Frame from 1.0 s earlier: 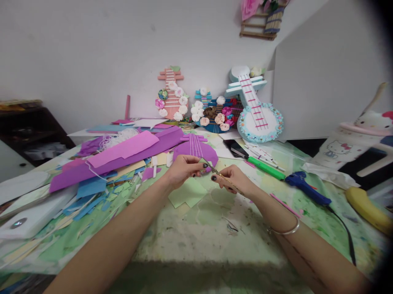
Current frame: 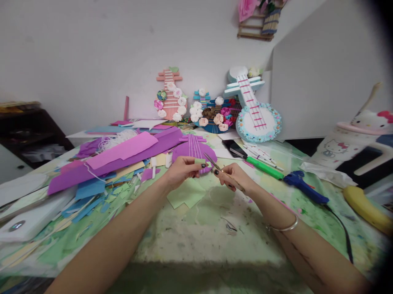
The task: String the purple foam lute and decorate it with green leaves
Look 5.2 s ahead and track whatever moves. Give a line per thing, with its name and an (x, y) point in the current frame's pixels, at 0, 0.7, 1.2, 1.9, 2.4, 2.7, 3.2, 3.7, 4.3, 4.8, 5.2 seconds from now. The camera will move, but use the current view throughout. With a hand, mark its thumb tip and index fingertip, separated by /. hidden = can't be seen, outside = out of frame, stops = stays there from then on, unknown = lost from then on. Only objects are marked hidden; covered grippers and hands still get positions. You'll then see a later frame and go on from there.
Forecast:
gold-handled scissors: (222, 171) (219, 177) (219, 176) (221, 177) (236, 166) (238, 167) (242, 170) (249, 174) stops
small green leaf cutout: (201, 163) (202, 165) (202, 165) (203, 166) (207, 168) (210, 169) (211, 174) (209, 171) (213, 168) stops
left hand: (206, 168)/(205, 169) (205, 171)/(205, 175) (205, 171)/(205, 175) (206, 170)/(204, 175) (206, 167)/(205, 170) (211, 171)/(208, 169) (213, 172)/(212, 171) (210, 168)/(207, 166) (212, 170)/(210, 168) (214, 171)/(210, 172) (214, 173)/(211, 174)
right hand: (212, 173)/(224, 185) (211, 177)/(221, 190) (211, 176)/(222, 190) (210, 182)/(223, 190) (237, 168)/(241, 172) (219, 168)/(215, 162) (217, 171)/(216, 173) (215, 172)/(211, 172) (216, 168)/(216, 167) (216, 170)/(219, 168) (216, 171)/(219, 170)

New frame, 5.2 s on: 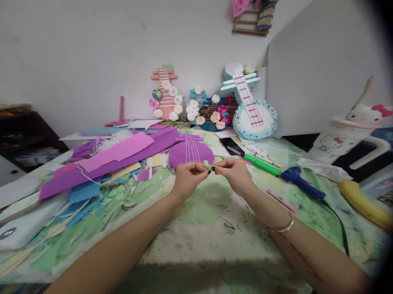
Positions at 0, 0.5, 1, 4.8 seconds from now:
left hand: (211, 172)/(208, 173) (212, 172)/(201, 170) (209, 172)/(198, 170) (202, 175)/(209, 173)

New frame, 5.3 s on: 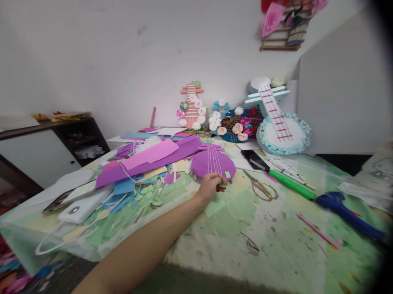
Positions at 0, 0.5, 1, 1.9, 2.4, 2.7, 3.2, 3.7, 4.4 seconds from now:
gold-handled scissors: (259, 186) (259, 186) (263, 181) (241, 192) (239, 190) (239, 189) (239, 189) (242, 189) (243, 189)
small green leaf cutout: (223, 185) (227, 180) (228, 180) (230, 175) (229, 175) (229, 174) (228, 175) stops
left hand: (221, 182)/(226, 183) (229, 179)/(224, 178) (229, 177)/(225, 179) (232, 175)/(229, 184) (230, 176)/(229, 183) (231, 176)/(230, 183) (230, 176)/(227, 183) stops

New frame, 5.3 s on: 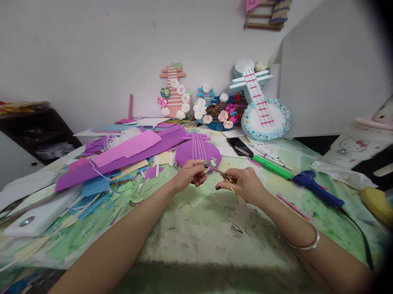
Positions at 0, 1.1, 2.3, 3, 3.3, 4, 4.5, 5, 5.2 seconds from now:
small green leaf cutout: (208, 167) (215, 168) (211, 165) (211, 165) (211, 166) (207, 169) (205, 173) (206, 176) (206, 177)
left hand: (210, 167)/(202, 175) (216, 170)/(213, 172) (214, 167)/(212, 167) (214, 168)/(209, 167) (214, 169)/(209, 168) (211, 174)/(208, 172) (211, 179)/(206, 176) (210, 183)/(208, 183) (210, 184)/(208, 184)
right hand: (215, 182)/(231, 186) (219, 174)/(222, 176) (214, 181)/(221, 181) (214, 181)/(225, 184) (214, 182)/(226, 185) (217, 185)/(228, 186) (218, 188)/(229, 186) (217, 191)/(228, 188) (216, 191)/(229, 189)

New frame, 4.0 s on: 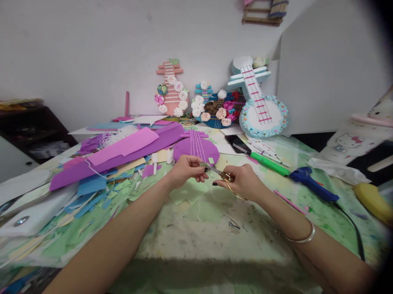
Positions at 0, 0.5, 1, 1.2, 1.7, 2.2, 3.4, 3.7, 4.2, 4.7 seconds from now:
gold-handled scissors: (224, 176) (224, 177) (223, 179) (224, 179) (224, 179) (230, 169) (234, 166) (233, 165) (238, 158) (219, 175)
small green leaf cutout: (204, 166) (203, 170) (203, 173) (204, 174) (204, 176) (203, 170) (182, 155) (182, 155) hidden hidden
light green notched sheet: (189, 192) (189, 192) (189, 192) (189, 192) (189, 192) (189, 192) (189, 192) (191, 194) (198, 151) (193, 145)
left hand: (209, 171)/(206, 170) (208, 176)/(204, 173) (208, 180)/(206, 180) (208, 181)/(206, 181) (207, 183)/(206, 182) (208, 174)/(204, 174) (190, 193)/(184, 186) (191, 194)/(187, 181) (197, 145)/(198, 145) (194, 146)/(189, 144)
right hand: (215, 182)/(226, 183) (216, 185)/(226, 183) (215, 188)/(225, 185) (214, 188)/(227, 185) (215, 188)/(228, 187) (219, 172)/(232, 177) (233, 167)/(235, 167) (232, 167)/(234, 166) (231, 157)/(235, 160) (216, 173)/(218, 182)

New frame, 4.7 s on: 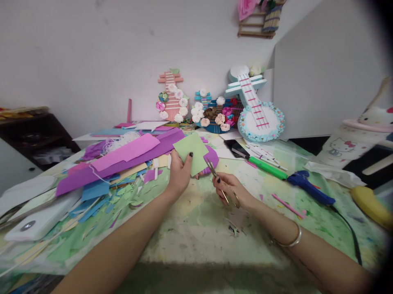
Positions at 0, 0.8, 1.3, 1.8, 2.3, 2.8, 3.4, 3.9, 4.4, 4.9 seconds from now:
light green notched sheet: (192, 153) (204, 160) (205, 167) (204, 166) (204, 167) (205, 167) (205, 168) (206, 166) (199, 157) (189, 148)
left hand: (194, 152)/(188, 150) (199, 154)/(199, 158) (201, 157)/(201, 164) (199, 156)/(198, 168) (200, 156)/(198, 168) (200, 156)/(198, 168) (200, 157)/(199, 168) (201, 157)/(200, 168) (195, 153)/(196, 158) (194, 152)/(191, 152)
right hand: (214, 177)/(217, 186) (218, 184)/(217, 190) (215, 188)/(214, 193) (215, 188)/(215, 194) (216, 188)/(216, 195) (215, 190)/(215, 194) (216, 191)/(215, 194) (216, 191)/(215, 193) (219, 183)/(217, 188) (216, 180)/(215, 189)

